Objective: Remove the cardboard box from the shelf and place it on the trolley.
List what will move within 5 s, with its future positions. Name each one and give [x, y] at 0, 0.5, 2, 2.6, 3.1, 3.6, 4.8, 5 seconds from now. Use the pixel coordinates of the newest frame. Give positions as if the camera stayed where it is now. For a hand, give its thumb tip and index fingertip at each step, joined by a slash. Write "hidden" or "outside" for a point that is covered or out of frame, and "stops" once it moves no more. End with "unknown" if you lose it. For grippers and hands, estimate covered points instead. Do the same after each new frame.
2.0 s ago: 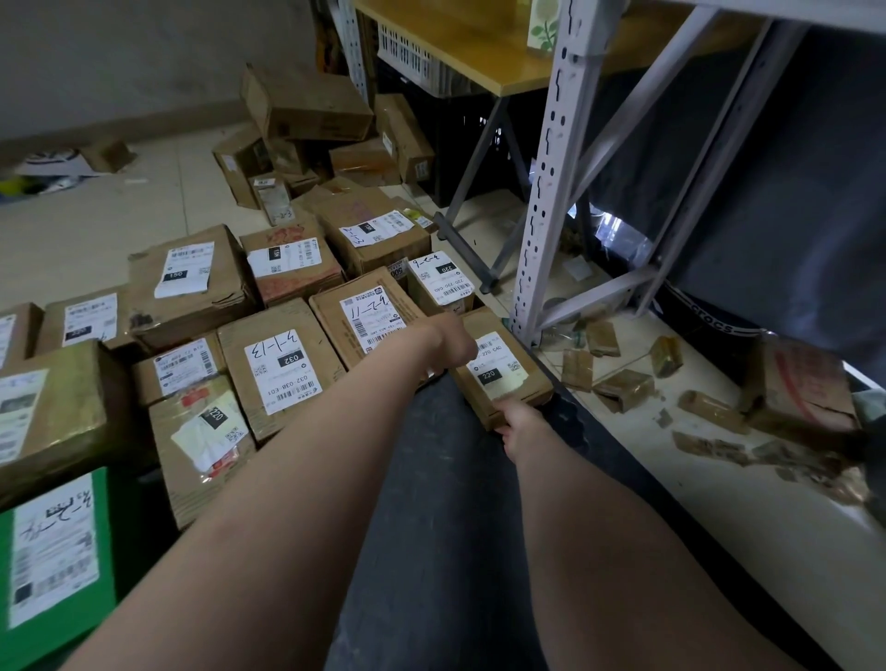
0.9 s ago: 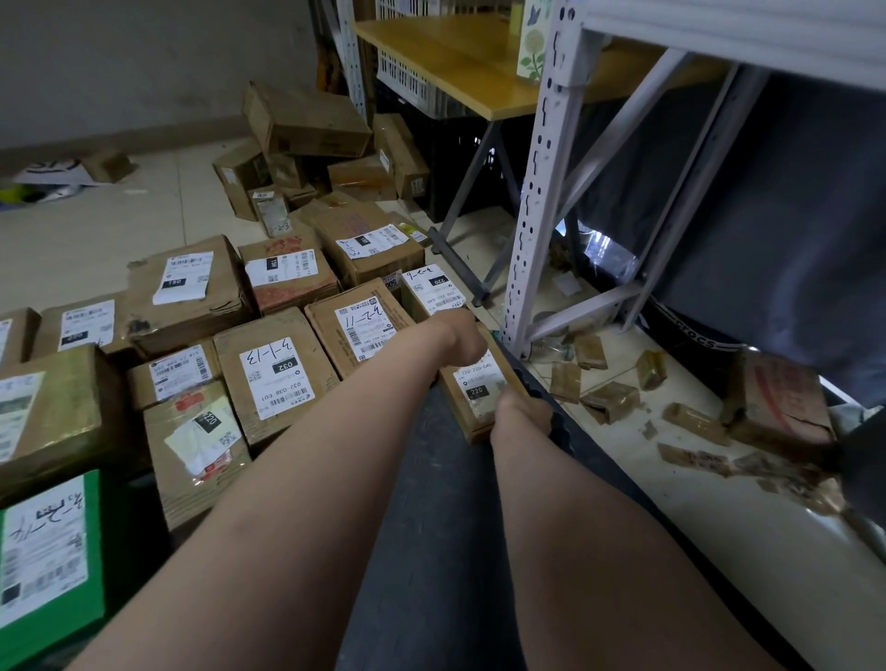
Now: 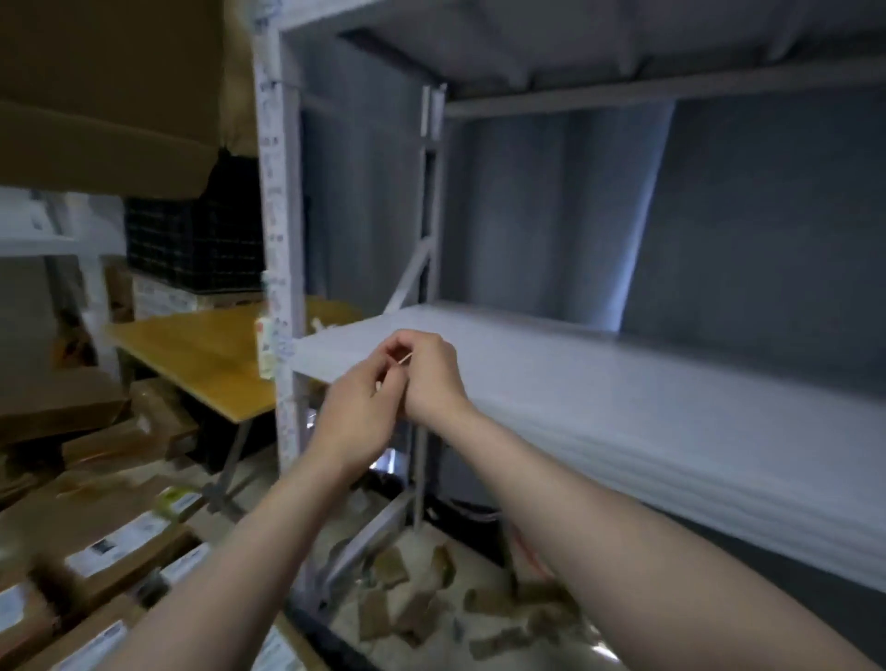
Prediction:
cardboard box marked 3-2-2: hidden outside [855, 325] [308, 337] outside outside outside outside
left hand: [394, 363]/[411, 363] [772, 258]/[758, 290] [704, 296]/[683, 317] [283, 305]/[289, 329] outside outside outside outside
right hand: [389, 365]/[370, 369] [742, 262]/[736, 246] [752, 314]/[833, 313] [273, 344]/[378, 292] outside/[130, 619] outside outside outside

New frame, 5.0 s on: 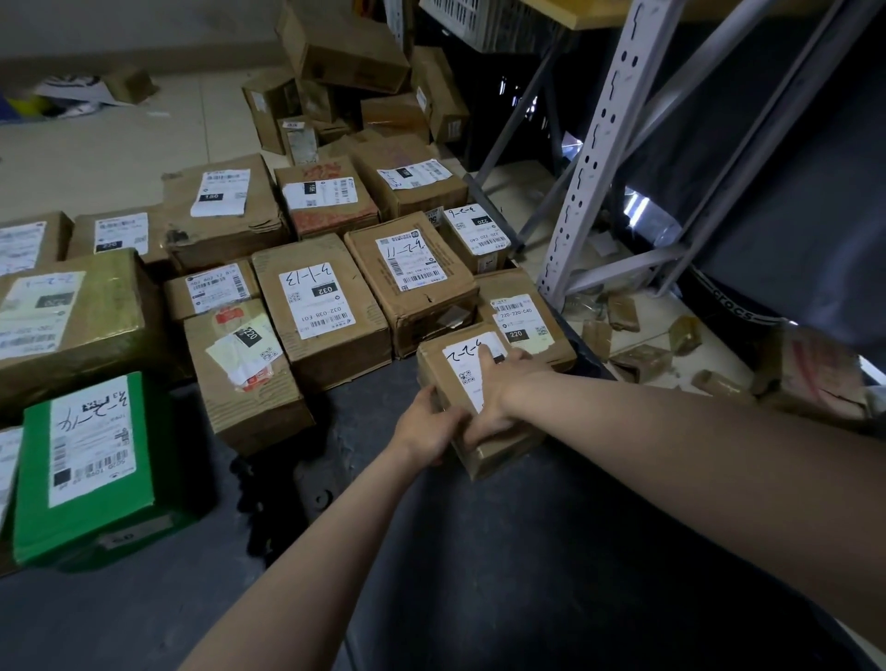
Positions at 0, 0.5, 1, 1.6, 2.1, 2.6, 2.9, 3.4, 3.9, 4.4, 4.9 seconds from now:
cardboard box marked 3-2-2: [479, 394] [484, 393] [474, 368] [480, 372] [476, 367] [472, 385] [448, 430] [459, 428] [469, 386] [462, 374] [465, 369]
left hand: [466, 406]/[441, 382] [475, 410]/[448, 388] [457, 395]/[434, 362] [466, 390]/[449, 352] [453, 383]/[446, 347] [433, 357]/[423, 345] [427, 364]/[410, 360] [411, 383]/[403, 430] [437, 366]/[427, 366] [445, 379]/[424, 357] [425, 385]/[414, 363]
right hand: [465, 439]/[482, 341] [469, 435]/[501, 339] [462, 407]/[496, 339] [467, 408]/[503, 336] [454, 393]/[498, 336] [469, 433]/[488, 343] [508, 436]/[437, 368] [459, 385]/[489, 352] [464, 376]/[496, 329] [454, 384]/[479, 326] [434, 399]/[435, 348]

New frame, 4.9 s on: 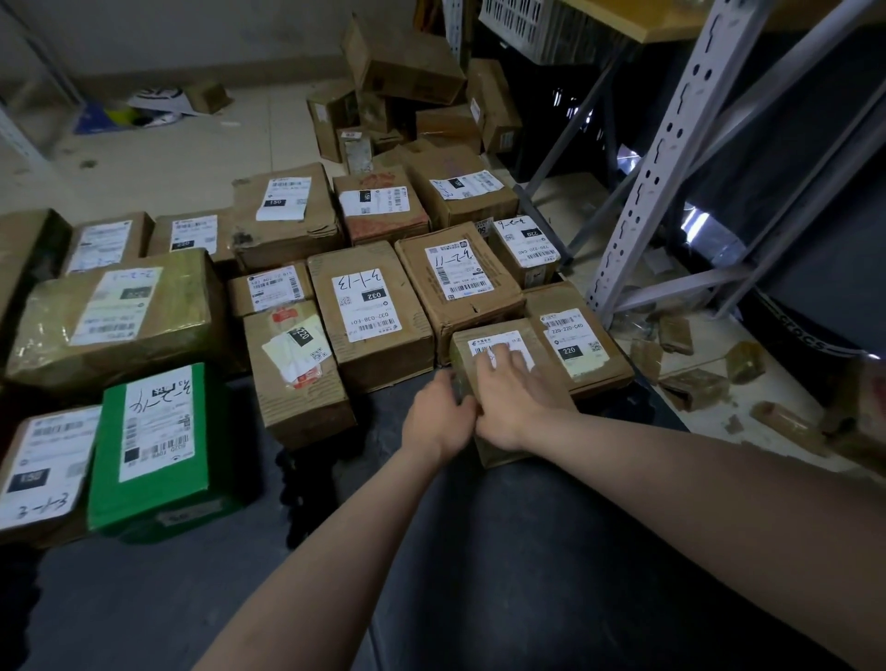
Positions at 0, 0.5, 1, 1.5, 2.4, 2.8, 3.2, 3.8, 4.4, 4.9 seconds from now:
left hand: [466, 395]/[456, 373] [526, 289]/[513, 264] unknown
right hand: [476, 411]/[479, 359] [551, 296]/[532, 250] unknown

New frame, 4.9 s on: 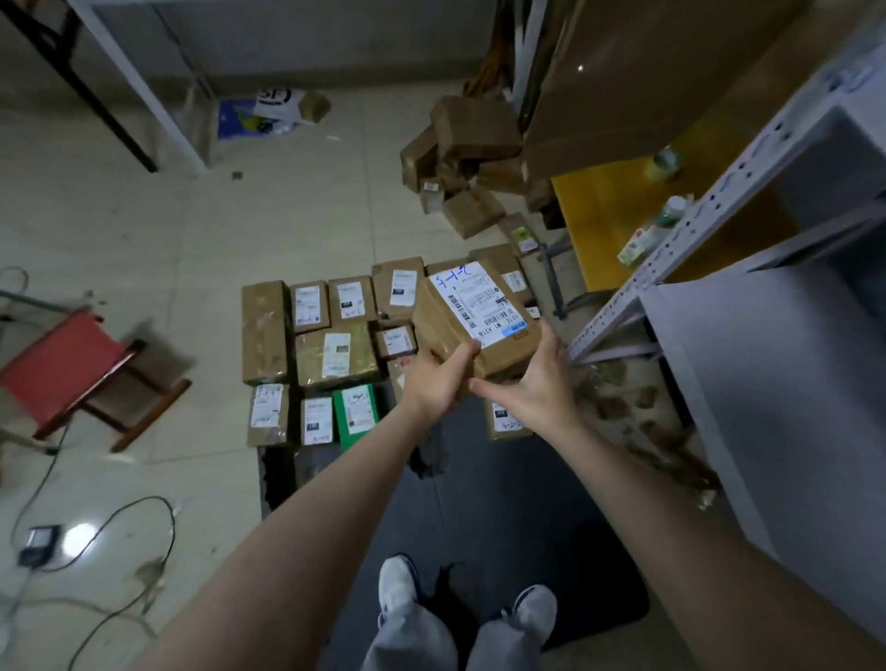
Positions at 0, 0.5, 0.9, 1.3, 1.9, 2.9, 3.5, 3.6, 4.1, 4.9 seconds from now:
cardboard box with blue-marked label: [475, 315] [451, 387] [454, 416] [455, 445] [461, 435] [515, 435] stops
left hand: [475, 341]/[465, 357] [450, 403]/[437, 405] [452, 419]/[431, 418] [452, 474]/[447, 417] [473, 459]/[439, 415] [512, 400]/[495, 395] [703, 331]/[672, 308] [763, 323]/[731, 296] outside outside
right hand: [465, 381]/[542, 316] [445, 435]/[489, 388] [454, 455]/[485, 404] [470, 476]/[473, 418] [478, 456]/[478, 409] [513, 414]/[518, 401] [700, 363]/[709, 338] [751, 361]/[768, 332] outside outside

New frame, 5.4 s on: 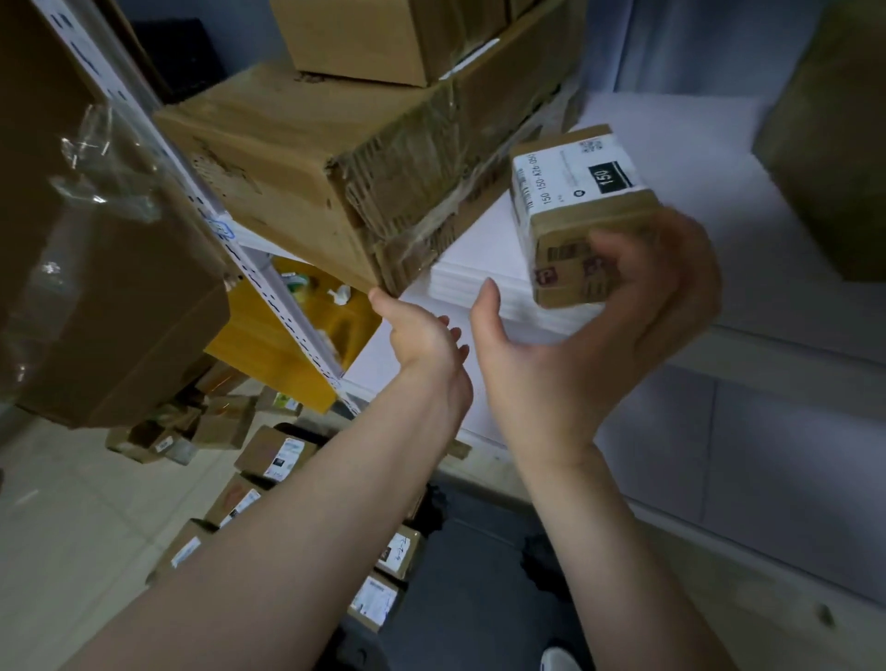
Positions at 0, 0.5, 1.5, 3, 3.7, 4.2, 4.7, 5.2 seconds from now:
small cardboard box with 150 label: [581, 210] [585, 209] [440, 452] [467, 520] [455, 514] stops
left hand: [384, 284]/[420, 302] [391, 317]/[434, 334] [406, 443]/[407, 462] [405, 529]/[403, 537] [419, 505]/[416, 511] [387, 484]/[385, 495] [361, 405]/[358, 424] [239, 229]/[273, 263]
right hand: [506, 279]/[589, 252] [529, 278]/[651, 217] [412, 522]/[473, 464] [464, 543]/[484, 515] [461, 539]/[461, 495] [399, 509]/[395, 470] [348, 426]/[343, 392] [305, 321]/[278, 284]

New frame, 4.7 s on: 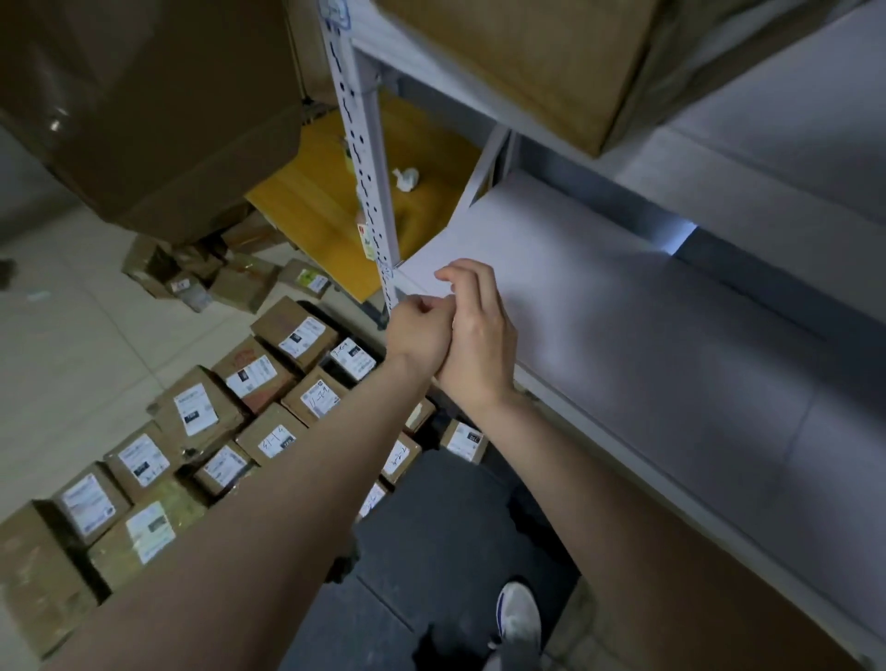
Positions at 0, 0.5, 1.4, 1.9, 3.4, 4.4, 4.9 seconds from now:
left hand: [451, 299]/[446, 319] outside/[474, 31] outside outside outside outside outside
right hand: [430, 318]/[439, 276] [499, 138]/[491, 55] outside outside outside outside/[502, 660] outside/[537, 669]

